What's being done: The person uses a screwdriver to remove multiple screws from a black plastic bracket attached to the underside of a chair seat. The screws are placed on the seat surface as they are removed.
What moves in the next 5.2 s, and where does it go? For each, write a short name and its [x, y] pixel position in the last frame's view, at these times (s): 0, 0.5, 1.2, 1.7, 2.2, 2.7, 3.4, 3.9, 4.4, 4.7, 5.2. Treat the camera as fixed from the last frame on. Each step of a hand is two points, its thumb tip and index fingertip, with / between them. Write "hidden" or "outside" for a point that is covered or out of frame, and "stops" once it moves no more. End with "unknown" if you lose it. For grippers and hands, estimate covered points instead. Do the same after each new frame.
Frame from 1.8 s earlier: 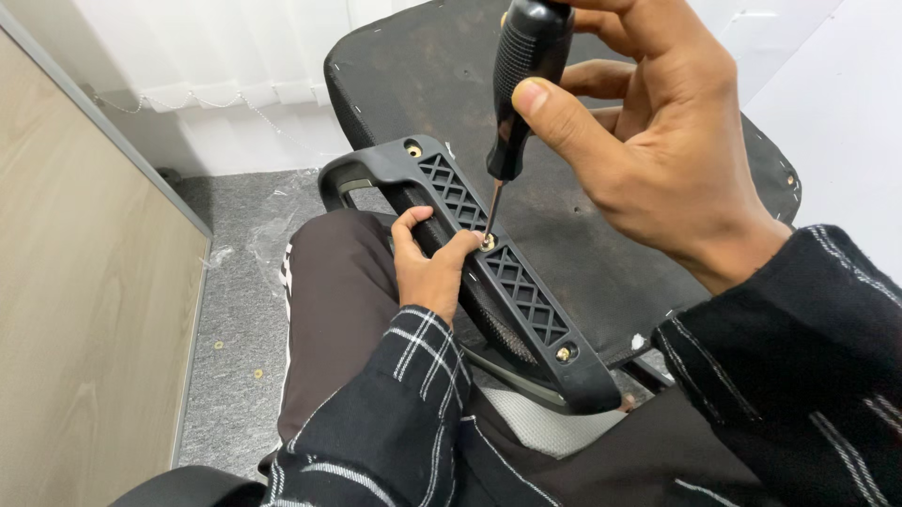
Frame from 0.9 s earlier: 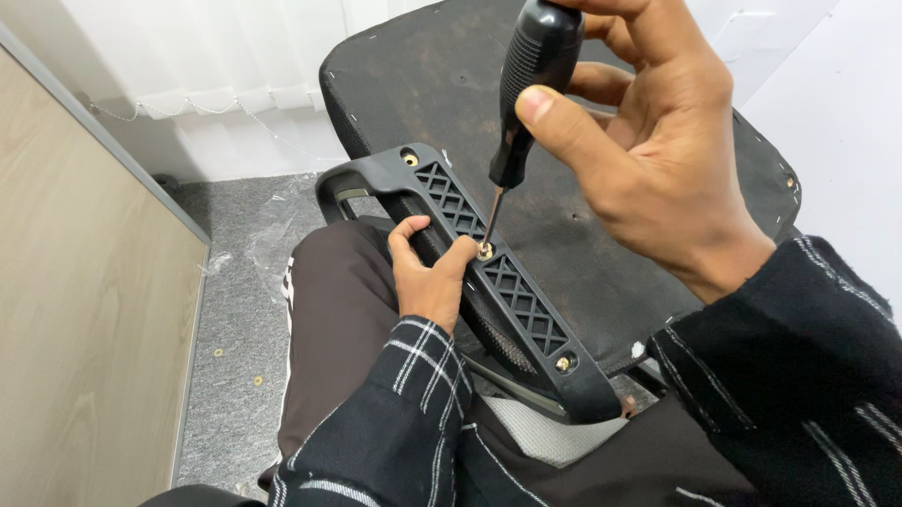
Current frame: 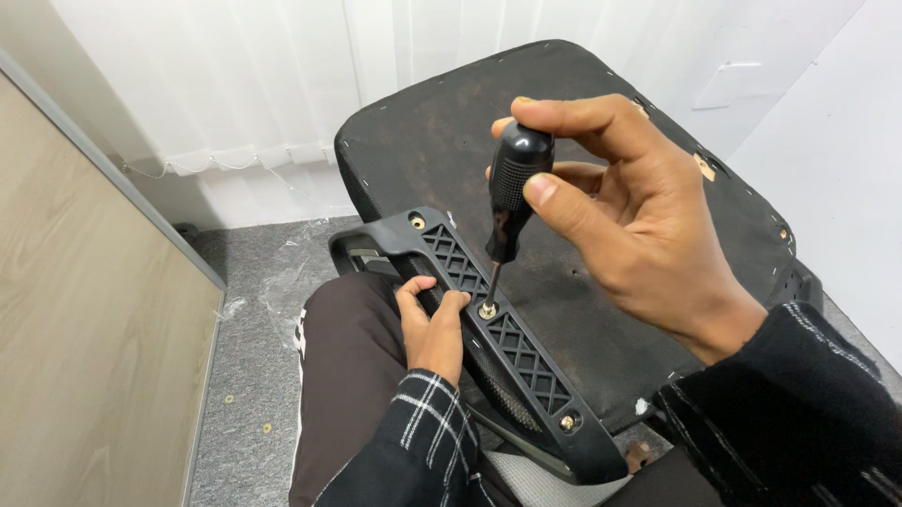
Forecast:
black-handled screwdriver: [512, 207] [514, 210] [531, 212] [538, 208] [525, 211] [522, 208] [526, 210] [523, 210] [507, 214] [514, 213] [518, 206]
left hand: [461, 295]/[434, 279] [462, 296]/[435, 282] [461, 300]/[435, 285] [452, 284]/[433, 286] [451, 275]/[410, 289] [446, 268]/[448, 279] stops
right hand: [539, 186]/[524, 122] [541, 202]/[540, 144] [531, 197]/[568, 142] [526, 202]/[556, 125] [538, 195]/[535, 134] [538, 194]/[528, 129] [545, 197]/[543, 137] [521, 204]/[531, 135] [502, 219]/[499, 136] [530, 217]/[517, 139] [508, 219]/[518, 129]

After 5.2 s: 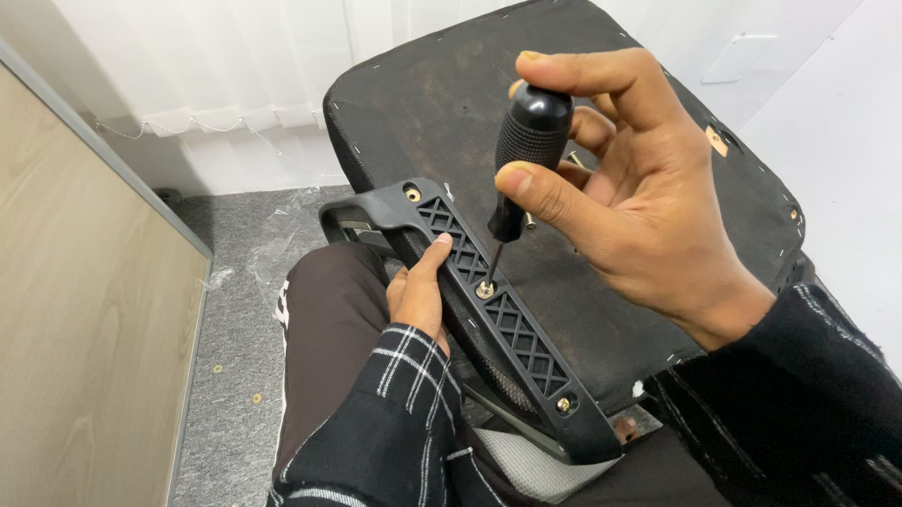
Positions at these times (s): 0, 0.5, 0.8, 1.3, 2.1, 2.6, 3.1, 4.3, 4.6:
right hand: [510, 188]/[524, 82] [527, 166]/[523, 72] [533, 176]/[526, 80] [522, 171]/[518, 75] [518, 174]/[505, 80] [532, 173]/[535, 90] [538, 167]/[536, 92] [534, 187]/[527, 95] [514, 196]/[518, 107]

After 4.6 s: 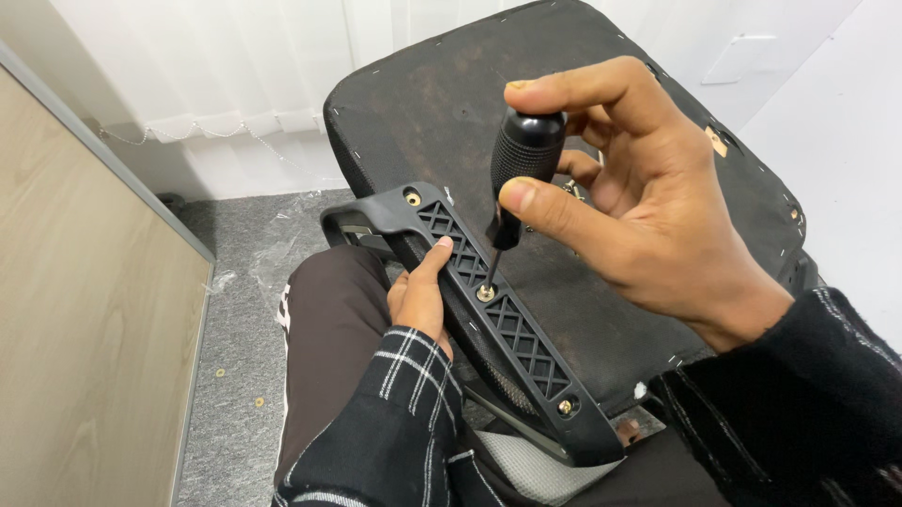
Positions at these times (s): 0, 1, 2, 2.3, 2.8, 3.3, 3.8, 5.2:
right hand: [513, 197]/[516, 110] [511, 192]/[503, 114] [489, 202]/[518, 125] [552, 185]/[522, 105] [510, 201]/[499, 109] [528, 191]/[508, 111] [518, 196]/[523, 115] [537, 175]/[520, 81]

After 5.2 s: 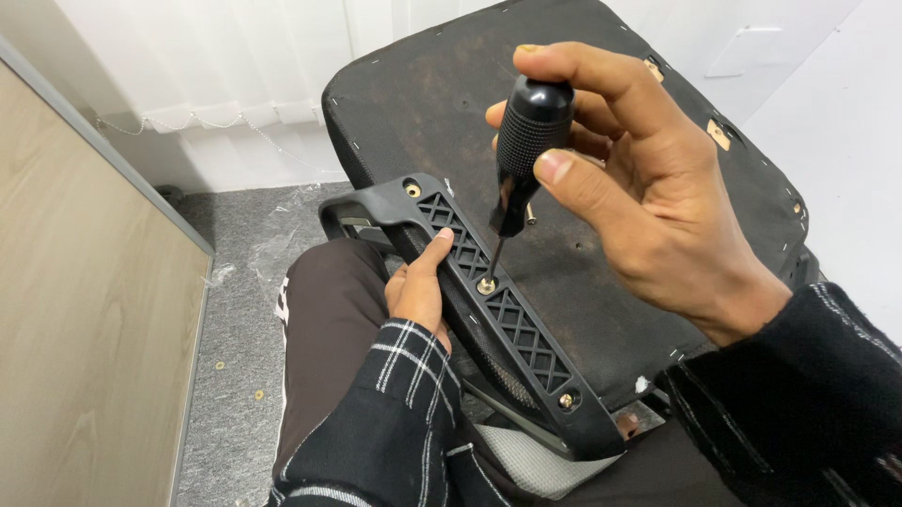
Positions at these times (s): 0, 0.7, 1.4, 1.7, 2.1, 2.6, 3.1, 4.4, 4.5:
right hand: [538, 163]/[521, 64] [544, 164]/[527, 63] [541, 159]/[529, 63] [529, 168]/[534, 69] [513, 168]/[541, 69] [524, 169]/[530, 77] [543, 158]/[550, 73] [539, 168]/[551, 82] [538, 168]/[550, 82]

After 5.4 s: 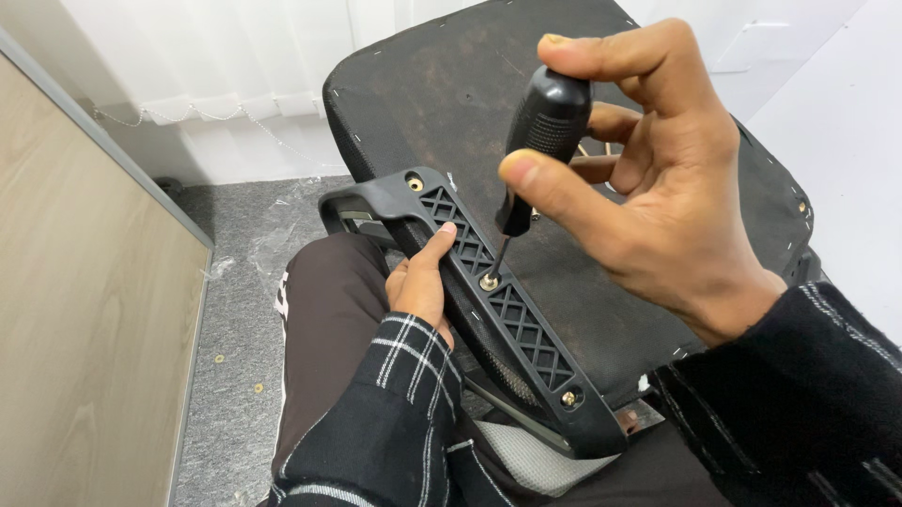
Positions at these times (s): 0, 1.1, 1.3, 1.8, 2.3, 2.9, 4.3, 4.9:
right hand: [526, 171]/[562, 76] [541, 160]/[568, 78] [529, 169]/[562, 81] [531, 160]/[558, 76] [534, 164]/[571, 88] [547, 165]/[596, 91] [519, 163]/[555, 92] [539, 148]/[578, 82]

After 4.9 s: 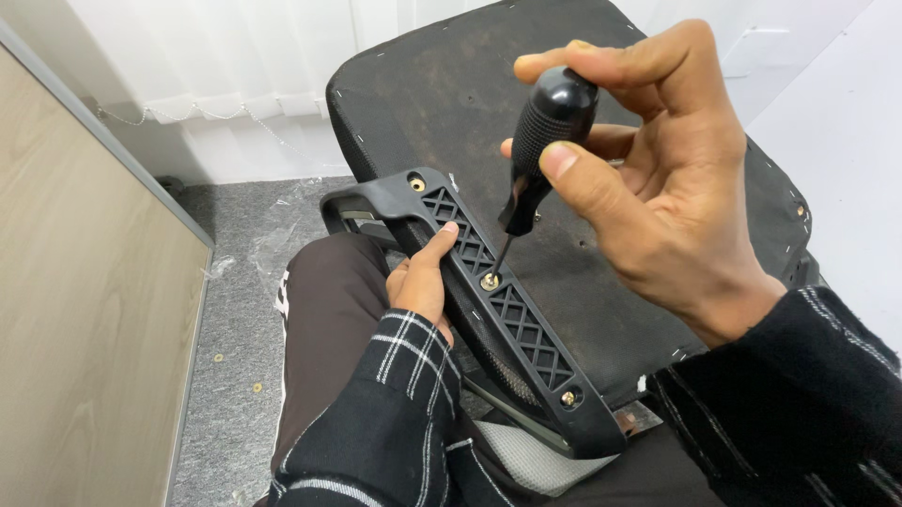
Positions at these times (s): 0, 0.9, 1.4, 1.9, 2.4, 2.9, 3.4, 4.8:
right hand: [543, 146]/[583, 81] [504, 172]/[550, 69] [561, 152]/[549, 58] [537, 166]/[569, 73] [556, 157]/[576, 72] [517, 163]/[566, 75] [527, 166]/[564, 78] [514, 178]/[595, 82]

